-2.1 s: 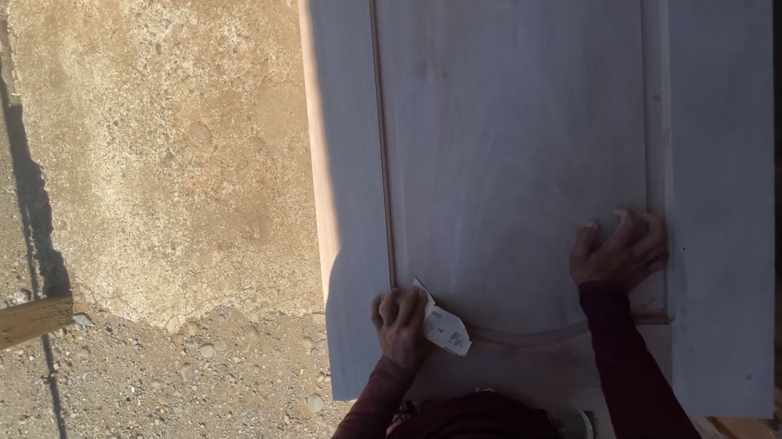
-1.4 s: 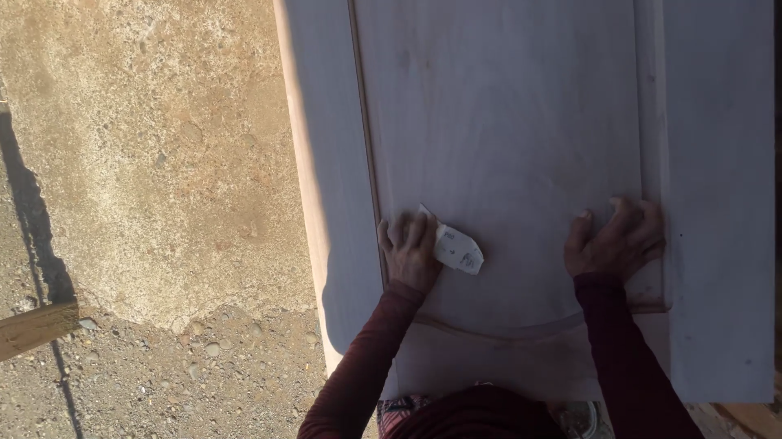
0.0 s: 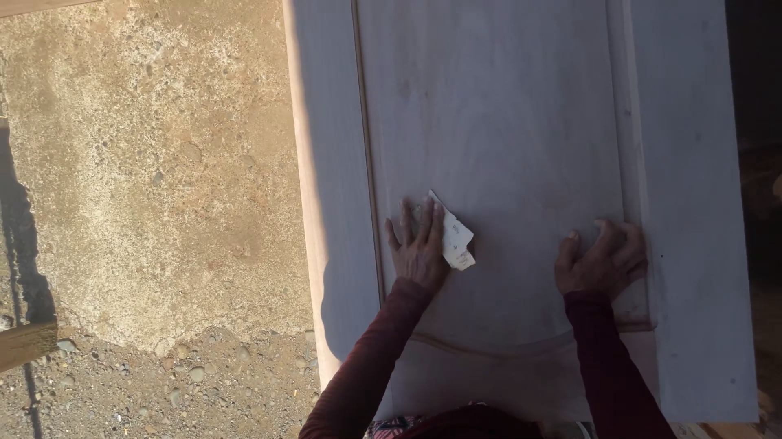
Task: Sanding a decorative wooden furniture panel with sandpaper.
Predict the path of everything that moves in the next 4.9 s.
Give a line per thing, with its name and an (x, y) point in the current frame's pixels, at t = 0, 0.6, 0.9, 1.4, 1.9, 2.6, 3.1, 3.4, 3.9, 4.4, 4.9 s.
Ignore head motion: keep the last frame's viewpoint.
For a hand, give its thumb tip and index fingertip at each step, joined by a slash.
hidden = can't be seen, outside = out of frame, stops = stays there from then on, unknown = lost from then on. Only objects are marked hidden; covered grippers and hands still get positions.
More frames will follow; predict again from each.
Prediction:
white-backed sandpaper piece: (451, 235) (446, 269) (442, 212) (440, 252) (438, 294) (424, 200) (420, 200) (417, 276) (413, 167) (413, 102) (419, 112)
left hand: (451, 243)/(436, 203) (444, 274)/(433, 239) (434, 219)/(424, 180) (428, 253)/(426, 220) (434, 291)/(423, 259) (418, 209)/(402, 175) (408, 207)/(399, 176) (416, 263)/(400, 235) (407, 172)/(398, 142) (405, 119)/(398, 88) (407, 130)/(401, 98)
right hand: (575, 232)/(603, 224) (579, 230)/(609, 222) (578, 232)/(605, 222) (576, 231)/(602, 221) (581, 235)/(607, 223) (577, 236)/(605, 224) (583, 232)/(607, 222) (584, 236)/(606, 229) (581, 214)/(610, 206) (579, 173)/(611, 162) (574, 170)/(606, 158)

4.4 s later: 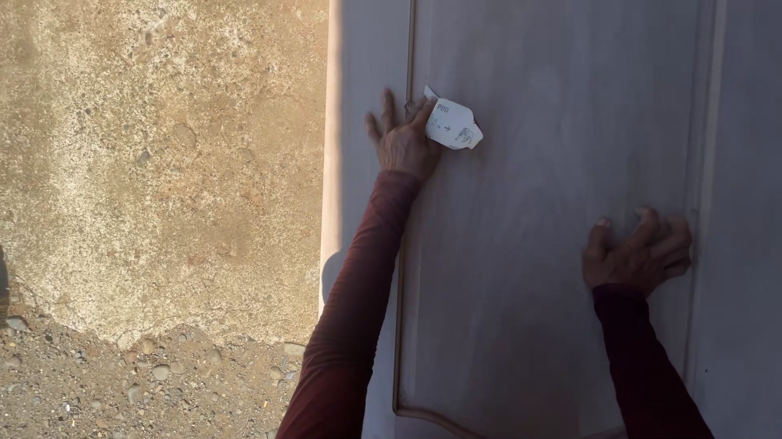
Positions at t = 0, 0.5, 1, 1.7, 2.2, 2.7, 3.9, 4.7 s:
white-backed sandpaper piece: (446, 122) (450, 134) (441, 185) (424, 249) (408, 266) (411, 238) (409, 277) (414, 201)
left hand: (434, 139)/(433, 105) (434, 150)/(433, 115) (428, 188)/(425, 159) (426, 247)/(408, 210) (406, 267)/(409, 240) (410, 231)/(411, 204) (409, 272)/(414, 241) (414, 213)/(412, 174)
right hand: (606, 226)/(640, 221) (600, 222)/(635, 215) (592, 221)/(627, 214) (588, 217)/(624, 209) (593, 220)/(628, 214) (594, 220)/(632, 213) stops

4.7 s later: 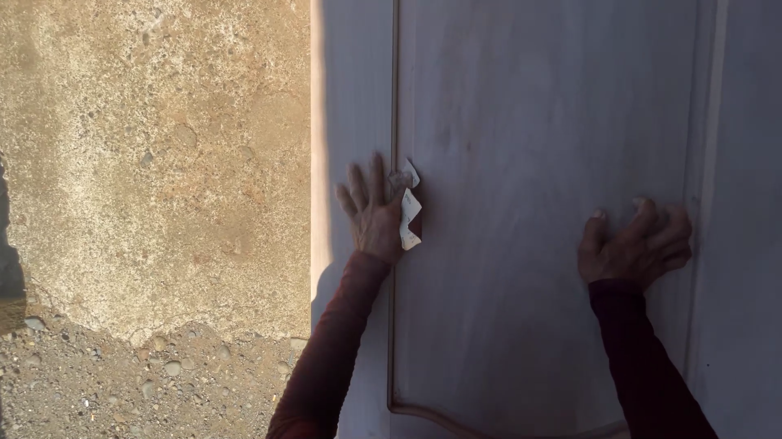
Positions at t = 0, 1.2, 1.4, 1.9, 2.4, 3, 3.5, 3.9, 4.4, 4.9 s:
white-backed sandpaper piece: (409, 206) (405, 218) (413, 247) (377, 353) (395, 242) (406, 150) (403, 146) (381, 239) (393, 240) (417, 143)
left hand: (410, 218)/(407, 178) (406, 232)/(404, 194) (411, 261)/(410, 221) (373, 384)/(374, 327) (403, 252)/(394, 211) (406, 169)/(397, 118) (415, 157)/(394, 111) (382, 246)/(381, 200) (393, 240)/(392, 190) (403, 148)/(406, 107)
right hand: (600, 221)/(639, 211) (602, 211)/(638, 203) (596, 208)/(646, 192) (425, 366)/(437, 323) (419, 292)/(435, 243) (446, 221)/(477, 177) (502, 230)/(549, 200) (554, 236)/(608, 213) (565, 235)/(623, 213) (570, 229)/(629, 208)

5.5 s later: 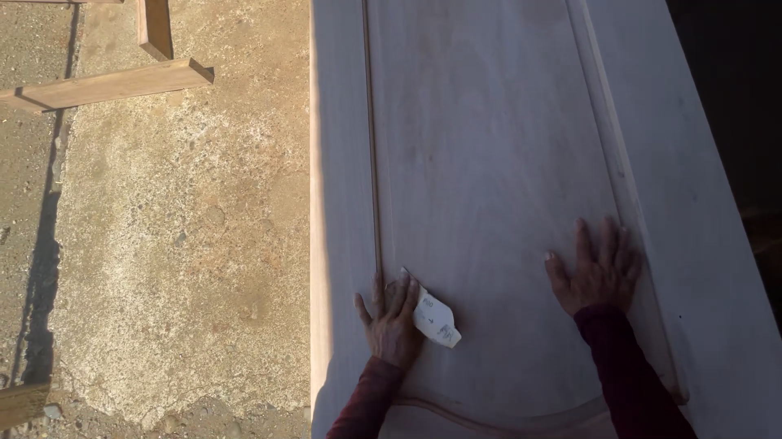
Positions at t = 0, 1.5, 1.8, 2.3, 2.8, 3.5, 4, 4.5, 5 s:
white-backed sandpaper piece: (429, 313) (433, 324) (425, 225) (432, 288) (428, 322) (422, 233) (429, 261) (452, 282) (455, 300)
left hand: (421, 318)/(412, 281) (423, 328)/(415, 295) (415, 235)/(409, 205) (420, 294)/(413, 263) (421, 327)/(411, 295) (409, 251)/(402, 218) (419, 266)/(411, 236) (440, 285)/(438, 254) (449, 300)/(442, 269)

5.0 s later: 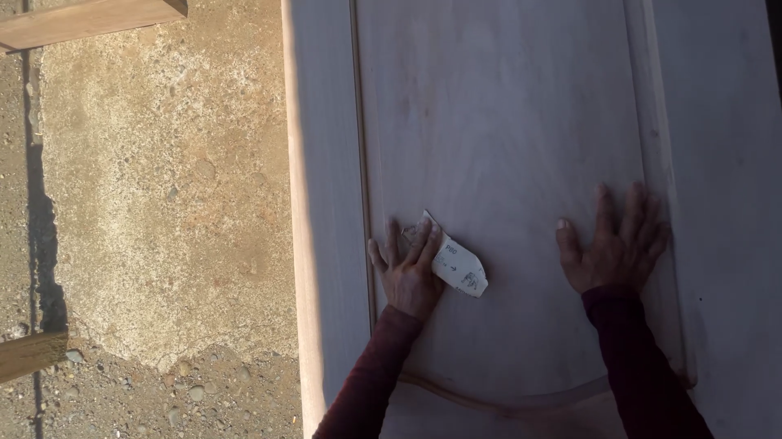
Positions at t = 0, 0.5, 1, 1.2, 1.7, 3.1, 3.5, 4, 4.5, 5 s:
white-backed sandpaper piece: (451, 261) (443, 280) (446, 276) (444, 209) (477, 280) (481, 165) (476, 215) (482, 302) (480, 296) (459, 171)
left hand: (444, 261)/(437, 228) (427, 274)/(423, 238) (427, 269)/(425, 237) (428, 219)/(422, 186) (459, 286)/(459, 253) (473, 186)/(465, 153) (463, 227)/(452, 195) (472, 314)/(464, 279) (479, 295)/(459, 264) (465, 185)/(449, 150)
right hand: (561, 226)/(604, 189) (555, 224)/(596, 187) (563, 226)/(605, 190) (559, 227)/(602, 190) (586, 226)/(613, 198) (679, 246)/outside (676, 242)/outside (682, 230)/outside (690, 225)/outside (696, 231)/outside

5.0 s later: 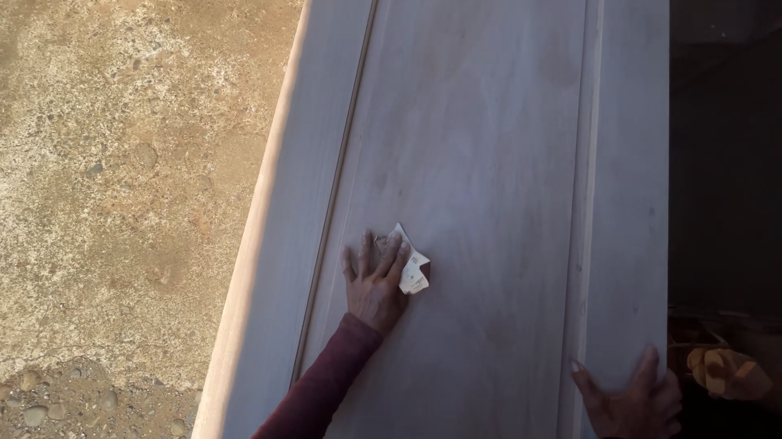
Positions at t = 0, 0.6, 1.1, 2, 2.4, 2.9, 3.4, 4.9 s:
white-backed sandpaper piece: (408, 263) (402, 278) (420, 276) (423, 412) (460, 284) (465, 268) (451, 299) (461, 398)
left hand: (409, 276)/(405, 243) (397, 297)/(400, 260) (406, 289)/(408, 260) (416, 412)/(411, 380) (445, 298)/(445, 266) (447, 285)/(445, 256) (432, 310)/(435, 278) (458, 410)/(455, 374)
right hand: (574, 371)/(655, 351) (573, 363)/(654, 345) (571, 350)/(658, 334) (567, 338)/(652, 321) (567, 343)/(650, 327) stops

